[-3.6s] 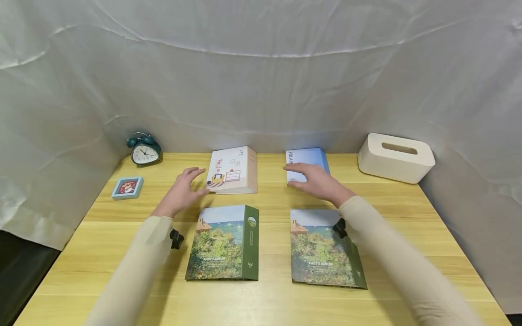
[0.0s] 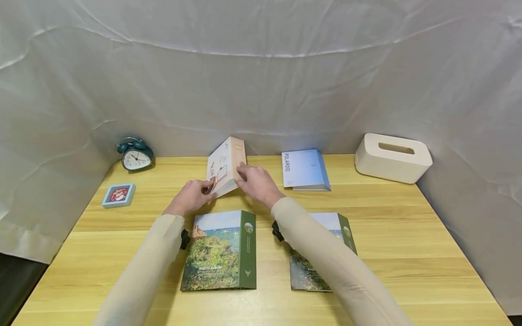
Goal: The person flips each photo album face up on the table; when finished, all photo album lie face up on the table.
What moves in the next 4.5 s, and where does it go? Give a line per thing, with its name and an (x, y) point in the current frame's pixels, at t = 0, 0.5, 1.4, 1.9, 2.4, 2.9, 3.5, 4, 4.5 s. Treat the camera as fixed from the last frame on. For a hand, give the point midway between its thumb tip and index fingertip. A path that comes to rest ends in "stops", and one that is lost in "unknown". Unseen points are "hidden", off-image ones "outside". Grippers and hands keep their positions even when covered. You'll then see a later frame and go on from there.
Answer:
white illustrated photo album with peach spine: (226, 167) (225, 165) (223, 163) (221, 162) (218, 162) (216, 161) (215, 162) (214, 164) (213, 166)
left hand: (218, 188) (218, 183) (225, 169) (219, 166) (215, 167) (211, 168) (207, 170) (209, 166) (205, 167)
right hand: (237, 174) (234, 173) (234, 169) (228, 172) (223, 178) stops

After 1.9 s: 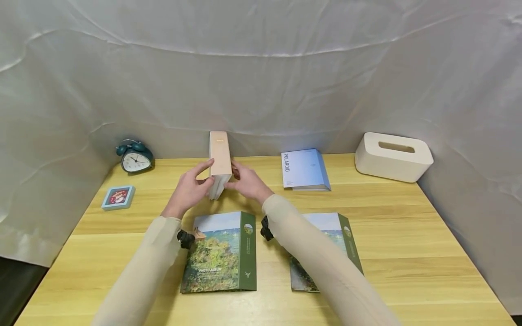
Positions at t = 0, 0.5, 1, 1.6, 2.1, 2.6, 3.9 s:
white illustrated photo album with peach spine: (219, 163) (217, 163) (215, 162) (213, 163) (212, 165) (212, 167) (210, 176)
left hand: (217, 167) (213, 168) (210, 169) (205, 171) (208, 167) (204, 168) (192, 182)
right hand: (227, 173) (222, 179) (222, 178) (222, 177) (221, 177) (220, 180) (226, 190)

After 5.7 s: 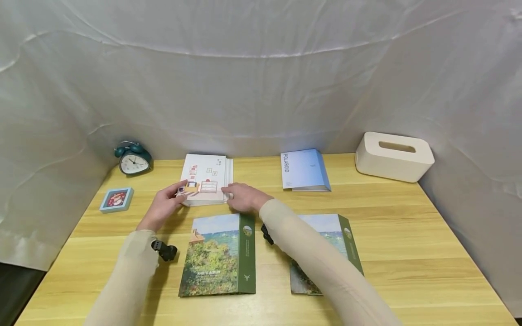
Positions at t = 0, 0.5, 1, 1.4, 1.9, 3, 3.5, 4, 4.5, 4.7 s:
left hand: (188, 187) (186, 182) (207, 176) (228, 174) (255, 174) (294, 181) stops
right hand: (225, 194) (238, 183) (269, 171) (291, 173) (314, 175) (322, 178) (321, 177) (320, 177) (323, 175) (323, 173)

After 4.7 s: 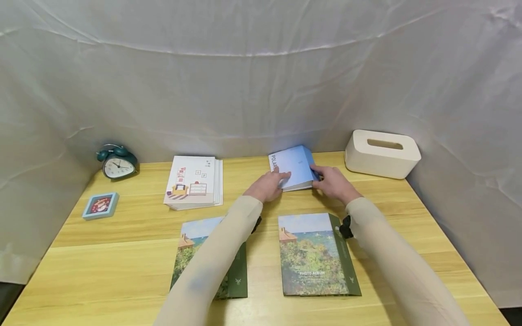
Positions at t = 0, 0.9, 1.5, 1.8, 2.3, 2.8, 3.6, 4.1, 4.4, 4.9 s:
left hand: (288, 181) (290, 179) (300, 170) (300, 169) (300, 164) (299, 164) (295, 161) (292, 162) (291, 164) (288, 166)
right hand: (313, 173) (310, 170) (306, 169) (306, 168) (310, 163) (301, 170) (297, 172) stops

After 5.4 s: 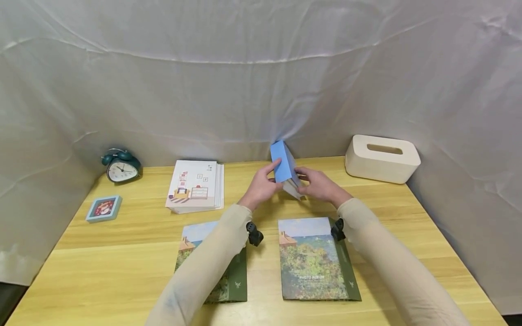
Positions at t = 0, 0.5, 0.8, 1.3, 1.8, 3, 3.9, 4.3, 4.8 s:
left hand: (283, 172) (280, 174) (280, 174) (279, 178) (276, 179) (273, 183) stops
right hand: (296, 178) (296, 179) (296, 180) (297, 182) (300, 184) (301, 188) stops

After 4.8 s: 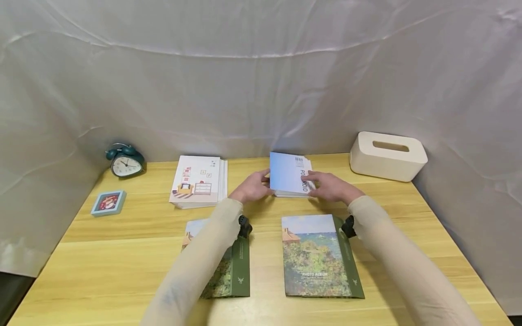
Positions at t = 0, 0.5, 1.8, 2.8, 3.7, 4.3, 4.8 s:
left hand: (274, 179) (253, 183) (212, 253) (201, 281) (202, 278) unknown
right hand: (306, 185) (307, 184) (264, 246) (241, 273) (233, 275) stops

